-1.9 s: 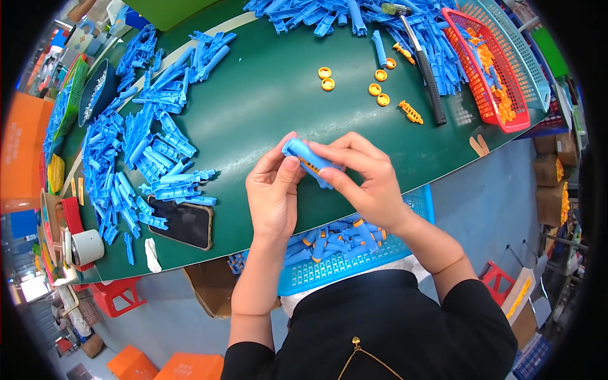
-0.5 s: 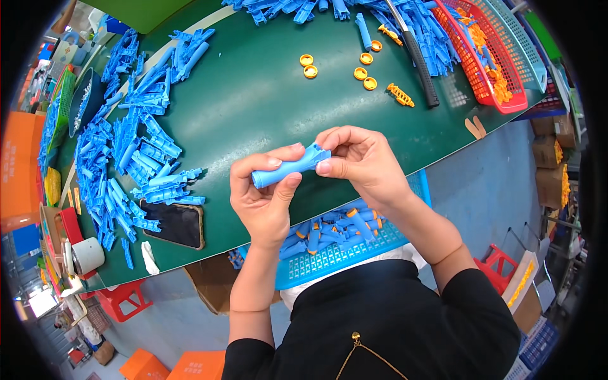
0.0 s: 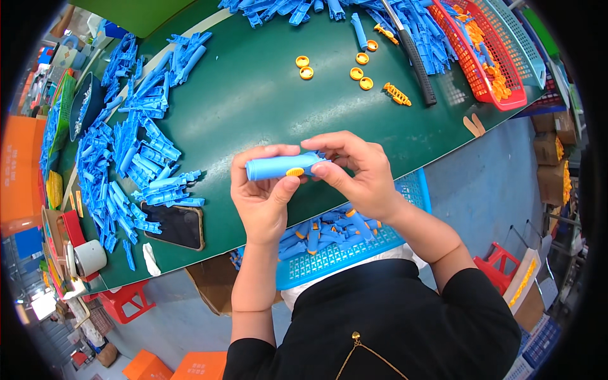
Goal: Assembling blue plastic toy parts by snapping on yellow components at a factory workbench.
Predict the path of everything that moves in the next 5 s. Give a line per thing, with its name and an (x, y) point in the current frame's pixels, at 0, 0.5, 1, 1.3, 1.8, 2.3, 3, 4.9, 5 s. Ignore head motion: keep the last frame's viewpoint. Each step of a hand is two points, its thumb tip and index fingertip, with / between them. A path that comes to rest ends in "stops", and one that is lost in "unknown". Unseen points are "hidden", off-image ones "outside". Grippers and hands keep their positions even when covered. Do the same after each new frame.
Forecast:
blue toy handle with yellow button: (285, 167) (286, 177) (307, 180) (323, 170) (306, 174) (312, 176) (310, 178) hidden hidden
round yellow cap: (366, 84) (366, 84) (366, 84) (366, 84) (368, 82) (357, 131) (314, 178) hidden hidden
left hand: (293, 179)/(263, 152) (295, 183)/(270, 165) (313, 185)/(316, 167) (323, 188)/(312, 170) (329, 176)/(307, 166) (332, 178)/(312, 165) (323, 192)/(318, 164) (329, 238)/(330, 233) (329, 237)/(330, 233)
right hand: (309, 183)/(304, 148) (307, 181)/(305, 158) (322, 187)/(319, 170) (336, 163)/(334, 154) (364, 87)/(368, 75) (361, 139)/(355, 121) (320, 190)/(312, 166) (471, 55)/(469, 23) (468, 55)/(465, 25)

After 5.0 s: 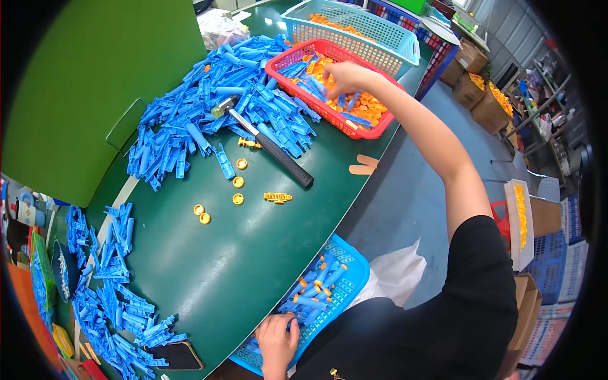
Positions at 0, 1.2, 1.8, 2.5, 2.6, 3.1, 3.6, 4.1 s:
handful of yellow plastic parts: hidden hidden hidden hidden hidden (319, 54) (216, 111) (170, 221)
blue half-shell cover: hidden hidden hidden hidden hidden (324, 57) (230, 108) (189, 238)
left hand: (294, 322)/(293, 319) (291, 334)/(289, 332) (290, 319)/(288, 316) (287, 314)/(283, 310) (288, 313)/(284, 310) (291, 313)/(287, 308) (266, 346)/(262, 327) unknown
right hand: (333, 97)/(319, 69) (317, 93)/(313, 87) (304, 86)/(310, 58) (302, 73)/(311, 53) (304, 72)/(309, 53) (316, 60)/(312, 51) (229, 119)/(218, 103) (182, 232)/(167, 220)

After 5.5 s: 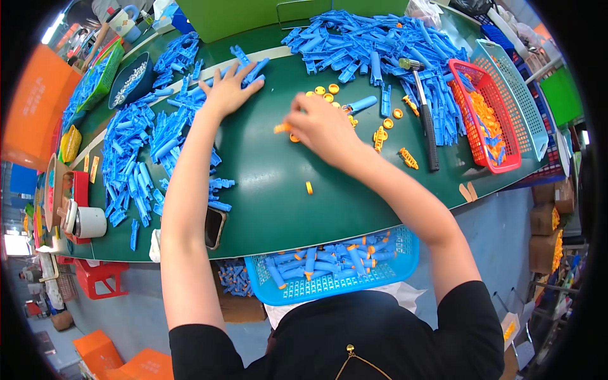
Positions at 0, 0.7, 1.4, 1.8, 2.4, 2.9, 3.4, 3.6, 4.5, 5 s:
blue half-shell base: hidden hidden (319, 204) (313, 203) (306, 202) (309, 205) (313, 208) (313, 208) (327, 235) (334, 205)
yellow ribbed insert: (282, 128) (322, 186) (347, 191) (359, 192) (315, 206) (310, 203) (311, 204) (312, 204) (319, 239) (332, 208)
blue half-shell base: hidden (261, 147) (251, 155) stops
blue half-shell base: hidden (267, 146) (255, 167) stops
left hand: (253, 83)/(244, 64) (259, 172)/(253, 151) (322, 231)/(315, 181) (313, 219)/(312, 183) (310, 225)/(293, 175) (311, 225)/(296, 175) (311, 226)/(300, 178) (311, 225)/(300, 178) (320, 244)/(318, 226) (329, 217)/(328, 201)
right hand: (291, 133)/(291, 126) (335, 186)/(315, 179) (347, 199)/(353, 184) (365, 190)/(366, 182) (317, 196)/(319, 189) (308, 193)/(309, 187) (310, 192)/(311, 188) (312, 194)/(312, 188) (334, 244)/(329, 230) (348, 210)/(342, 198)

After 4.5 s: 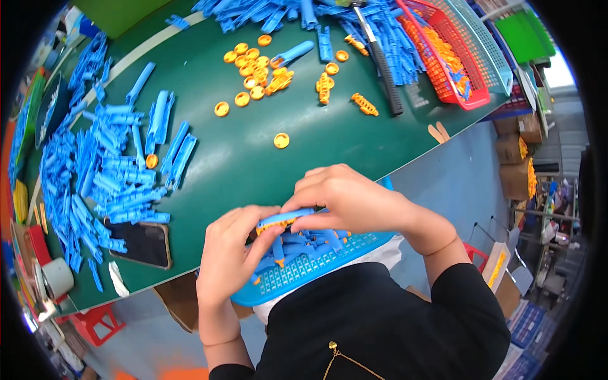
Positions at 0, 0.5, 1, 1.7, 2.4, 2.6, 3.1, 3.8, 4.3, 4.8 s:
blue half-shell cover: (325, 44) (325, 44) (325, 44) (321, 73) (285, 154) (267, 166) (260, 183) (264, 199) (270, 188) (276, 199)
blue half-shell base: (286, 218) (284, 182) (280, 202) (244, 170) (256, 171) (263, 177) (259, 186) (264, 198) (270, 187) (276, 199)
yellow ribbed insert: (277, 226) (283, 186) (279, 209) (248, 179) (264, 172) (266, 177) hidden hidden hidden hidden
left hand: (281, 232)/(272, 210) (281, 200)/(276, 178) (285, 217)/(286, 199) (228, 160)/(258, 147) (226, 166)/(241, 144) (244, 170)/(247, 149) (243, 180)/(237, 157) (287, 203)/(260, 188) (282, 194)/(275, 176) (288, 200)/(292, 201)
right hand: (297, 228)/(287, 212) (304, 184)/(294, 170) (298, 202)/(293, 191) (331, 91)/(315, 57) (302, 178)/(291, 145) (282, 185)/(269, 156) (278, 201)/(269, 172) (292, 197)/(291, 174) (294, 187)/(295, 159) (297, 199)/(295, 186)

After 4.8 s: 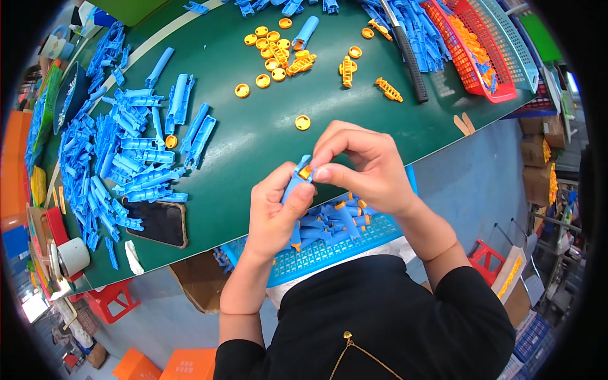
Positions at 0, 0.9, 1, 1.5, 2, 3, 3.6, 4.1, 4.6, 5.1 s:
blue half-shell cover: (297, 180) (284, 181) (291, 180) (304, 174) (304, 177) hidden (358, 238) stops
blue half-shell base: (297, 180) (284, 181) (291, 180) (306, 174) (305, 176) hidden (358, 238) stops
round yellow cap: (302, 123) (302, 123) (305, 125) (314, 120) (301, 176) hidden (374, 243) stops
blue half-shell base: (194, 127) (194, 127) (194, 127) (194, 127) (194, 127) (192, 130) (246, 151) (254, 164) (264, 163) (261, 165)
blue half-shell base: (200, 142) (200, 142) (200, 142) (200, 142) (200, 142) (203, 137) (206, 129) stops
yellow ribbed insert: (301, 64) (301, 64) (301, 64) (301, 64) (301, 64) (301, 64) (303, 100) (302, 117) (274, 167) (259, 162)
left hand: (310, 182)/(314, 184) (298, 181)/(280, 168) (304, 180)/(289, 167) (312, 180)/(301, 163) (306, 184)/(300, 158) (227, 160)/(211, 144) (249, 154)/(242, 142) (251, 183)/(246, 159) (286, 185)/(245, 133) (284, 182)/(243, 132)
right hand: (318, 182)/(317, 169) (314, 151)/(307, 138) (312, 132)/(305, 121) (318, 125)/(318, 109) (309, 185)/(293, 166) (321, 173)/(314, 157) (309, 97)/(311, 87) (303, 105)/(306, 101) (275, 148)/(274, 141) (271, 151)/(254, 132)

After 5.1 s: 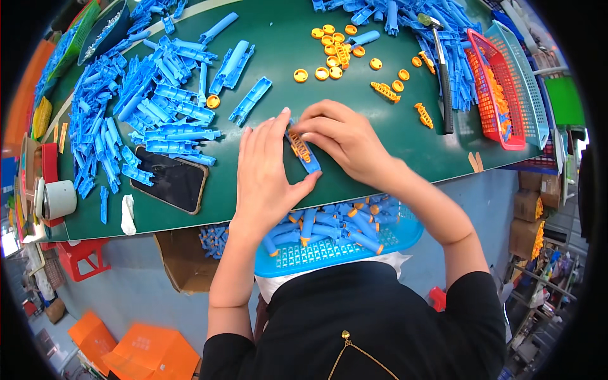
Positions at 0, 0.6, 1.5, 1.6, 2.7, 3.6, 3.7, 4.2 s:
blue half-shell cover: (363, 39) (363, 39) (351, 40) (355, 42) (331, 130) (325, 141) (324, 138) (314, 143)
blue half-shell base: (303, 149) (330, 198) (331, 139) (332, 140) (326, 141) (326, 143) (325, 137) (316, 142)
yellow ribbed insert: (299, 146) (323, 205) (340, 144) (340, 144) (335, 142) hidden hidden hidden
left hand: (311, 173)/(292, 114) (319, 197)/(331, 187) (312, 130)/(324, 115) (313, 128)/(323, 113) (313, 132)/(311, 117) (307, 146)/(296, 124) (304, 148)/(290, 124) (318, 154)/(294, 132)
right hand: (311, 140)/(301, 117) (350, 161)/(349, 153) (341, 31)/(361, 25) (345, 33)/(361, 25) (336, 144)/(324, 122) (321, 166)/(333, 142) (322, 159)/(335, 136) (324, 166)/(335, 135)

